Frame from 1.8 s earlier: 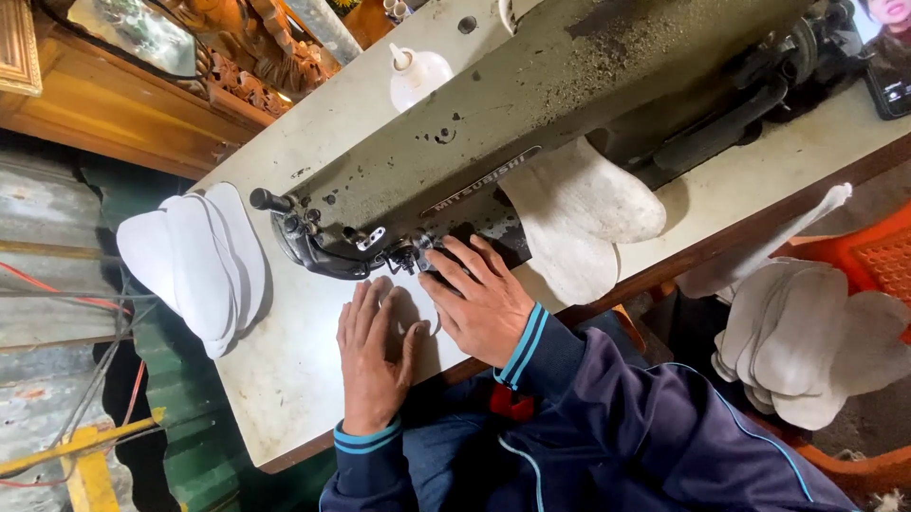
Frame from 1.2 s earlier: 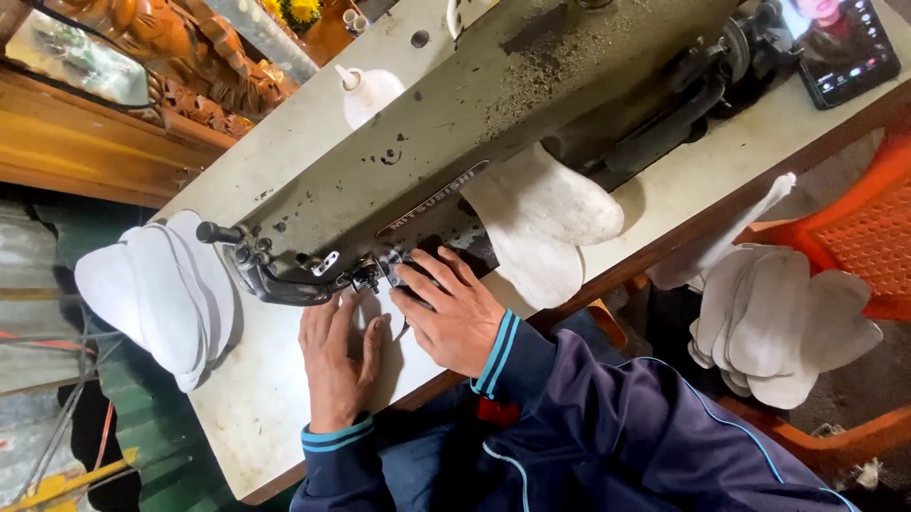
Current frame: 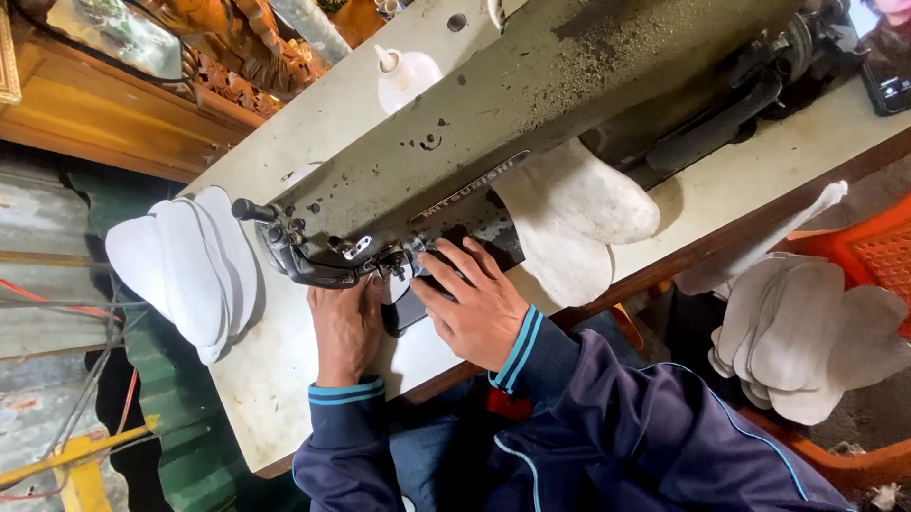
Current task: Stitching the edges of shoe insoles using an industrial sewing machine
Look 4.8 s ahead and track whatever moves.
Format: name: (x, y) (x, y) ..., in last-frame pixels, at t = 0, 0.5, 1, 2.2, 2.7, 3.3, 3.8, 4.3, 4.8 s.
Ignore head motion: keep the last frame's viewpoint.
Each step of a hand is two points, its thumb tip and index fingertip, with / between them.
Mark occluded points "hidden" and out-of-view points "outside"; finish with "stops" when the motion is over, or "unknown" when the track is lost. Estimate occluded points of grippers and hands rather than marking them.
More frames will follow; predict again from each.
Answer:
white fabric insole: (356, 256) (351, 270) (332, 308) (415, 323) (427, 313) (417, 309) (413, 305) (406, 291) (401, 276)
left hand: (374, 283)/(375, 266) (375, 286)/(373, 272) (384, 316)/(370, 289) (476, 384)/(442, 342) (475, 385)/(436, 340) (454, 373)/(422, 333) (437, 352)/(413, 321) (426, 335)/(402, 306) (412, 325)/(390, 294)
right hand: (429, 306)/(414, 284) (429, 306)/(415, 284) (428, 306)/(411, 280) (433, 301)/(418, 281) (510, 402)/(511, 409) (736, 331)/(761, 315) (753, 346)/(808, 334) (753, 333)/(805, 339) (768, 354)/(827, 346)

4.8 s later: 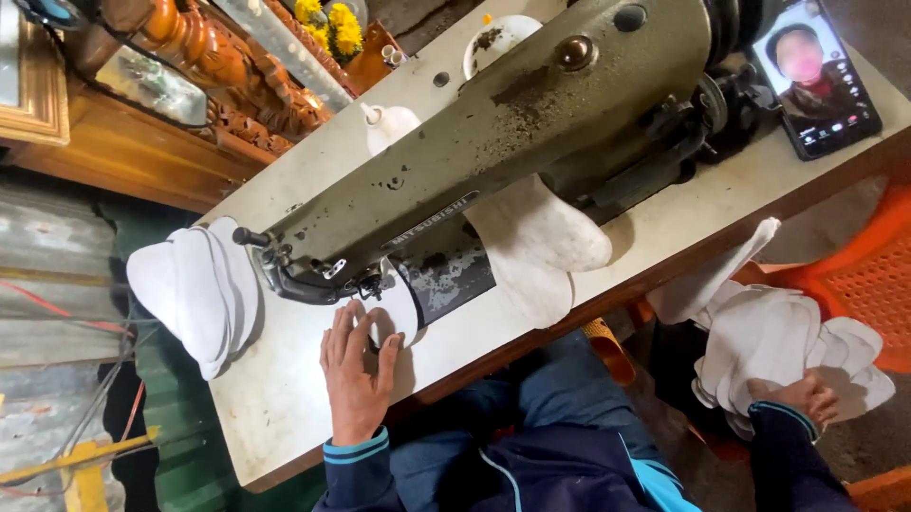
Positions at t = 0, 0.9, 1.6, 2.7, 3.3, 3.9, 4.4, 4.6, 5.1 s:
white fabric insole: (387, 296) (378, 286) (378, 283) (290, 210) (290, 210) (303, 205) (288, 303) (289, 310) (229, 299)
white fabric insole: (769, 346) (769, 346) (765, 335) (365, 427) (357, 393) (354, 379) (355, 362) (347, 353) (329, 344)
left hand: (395, 341)/(378, 313) (378, 325)/(356, 310) (359, 314)/(355, 311) (371, 358)/(365, 317) (370, 349)/(374, 321) (347, 292)/(344, 267) (321, 349)/(288, 340) (314, 359)/(288, 343) (227, 363)/(217, 355)
right hand: (753, 383)/(809, 376) (755, 369)/(796, 369) (770, 372)/(809, 366) (420, 371)/(409, 355) (414, 361)/(399, 337) (427, 381)/(398, 373) (421, 366)/(389, 354) (415, 364)/(383, 349) (411, 362)/(385, 350)

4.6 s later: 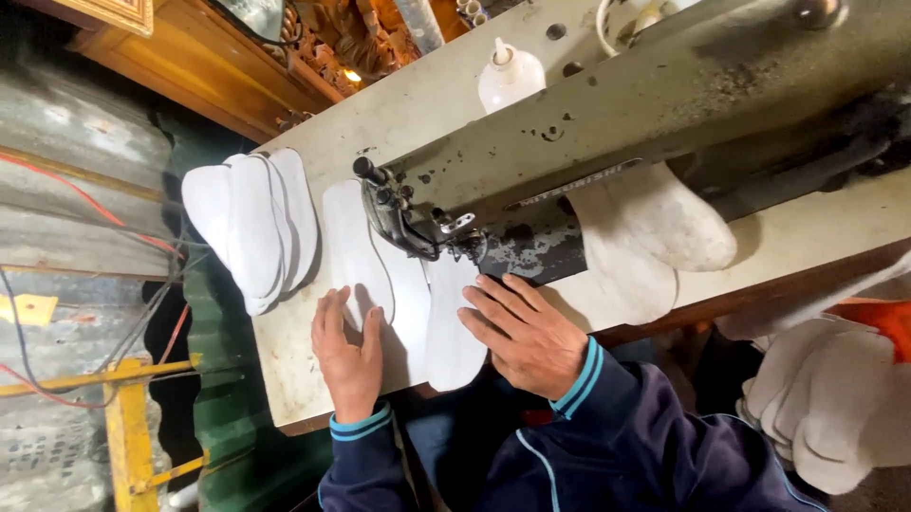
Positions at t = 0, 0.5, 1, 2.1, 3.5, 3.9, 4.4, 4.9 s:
white fabric insole: (356, 256) (295, 234) (257, 236) stops
white fabric insole: (455, 313) (451, 304) (448, 295) (444, 288) (429, 268) (422, 250) (404, 254) (399, 272)
left hand: (372, 310)/(348, 290) (285, 300)/(277, 291) (438, 331)/(425, 295) (448, 324)/(430, 297) (428, 288)/(432, 271) (425, 271)/(429, 258) (442, 289)/(438, 262) (455, 305)/(444, 270)
right hand: (491, 335)/(461, 314) (489, 332)/(462, 315) (475, 340)/(459, 305) (473, 330)/(472, 299) (476, 327)/(461, 296) (467, 319)/(462, 288) stops

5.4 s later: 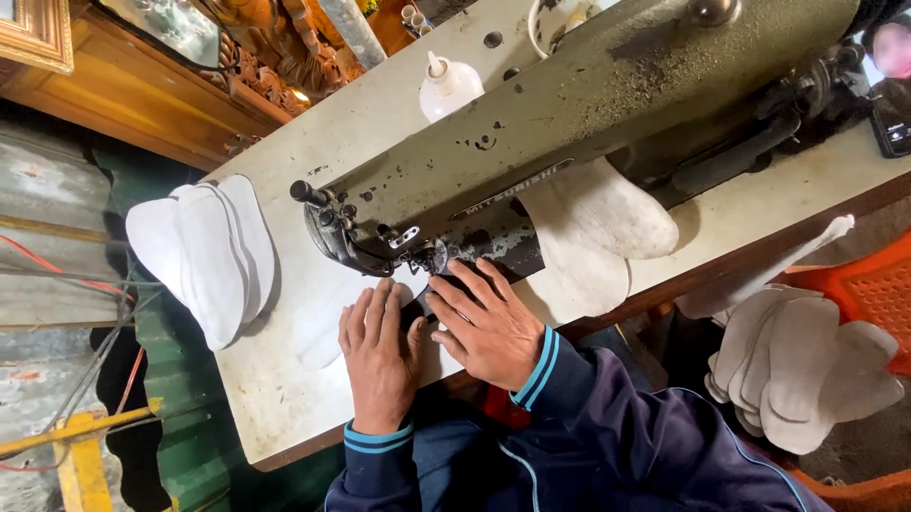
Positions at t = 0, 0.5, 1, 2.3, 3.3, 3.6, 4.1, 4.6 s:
white fabric insole: (353, 316) (377, 333) (416, 326) (420, 314) (424, 304) (420, 295) (414, 287) (402, 285)
left hand: (421, 322)/(397, 289) (421, 334)/(409, 296) (437, 353)/(422, 322) (472, 392)/(437, 339) (448, 352)/(429, 320) (431, 328)/(403, 293) (406, 308)/(395, 273) (399, 294)/(390, 264)
right hand: (433, 334)/(428, 296) (434, 332)/(427, 294) (449, 323)/(431, 297) (453, 317)/(432, 294) (453, 312)/(437, 293) (460, 310)/(439, 296) (462, 318)/(444, 302) (451, 322)/(438, 309)

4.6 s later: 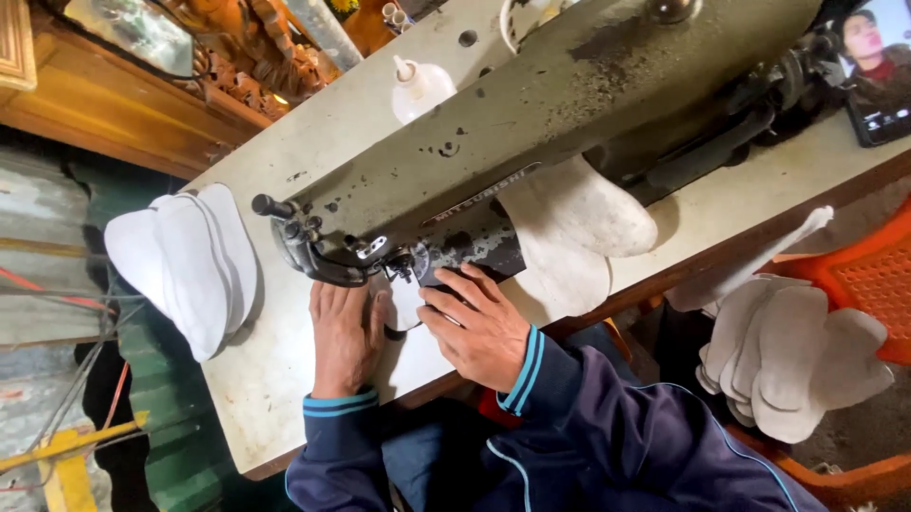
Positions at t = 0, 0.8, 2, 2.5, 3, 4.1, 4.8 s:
white fabric insole: (384, 289) (373, 261) (327, 301) (354, 332) (394, 326) (405, 325) (408, 315)
left hand: (383, 298)/(374, 268) (385, 295)/(380, 266) (392, 317)/(384, 287) (407, 332)/(389, 301) (418, 348)/(407, 312) (436, 385)/(414, 348) (428, 374)/(409, 340)
right hand: (433, 326)/(420, 313) (417, 340)/(412, 297) (416, 338)/(414, 297) (419, 332)/(411, 298) (434, 321)/(412, 300) stops

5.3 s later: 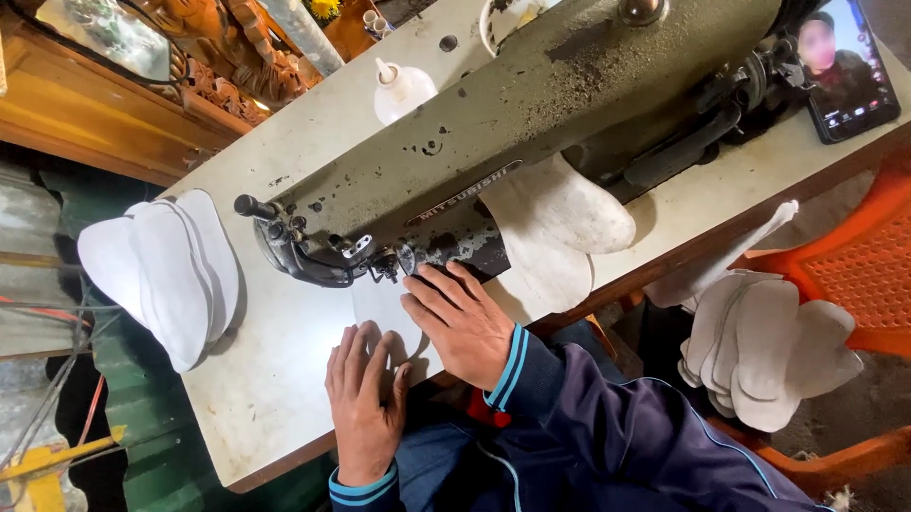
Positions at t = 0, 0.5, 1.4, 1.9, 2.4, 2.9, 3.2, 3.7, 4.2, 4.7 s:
white fabric insole: (390, 313) (385, 306) (371, 297) (370, 286) (355, 288) (340, 300) (320, 317) (353, 324) (383, 326) (388, 322)
left hand: (406, 369)/(388, 335) (399, 359)/(381, 329) (367, 330)/(370, 308) (363, 313)/(365, 284) (372, 311)/(368, 284) (378, 318)/(375, 295) (380, 321)/(367, 298) (389, 335)/(378, 303) (420, 368)/(400, 333) (437, 390)/(413, 351)
right hand: (427, 317)/(404, 300) (425, 318)/(404, 300) (426, 320)/(403, 301) (425, 323)/(403, 301) (419, 325)/(402, 303) (416, 326)/(402, 301) (416, 326)/(402, 302) (419, 324)/(402, 301) (423, 322)/(404, 302) (440, 372)/(420, 351)

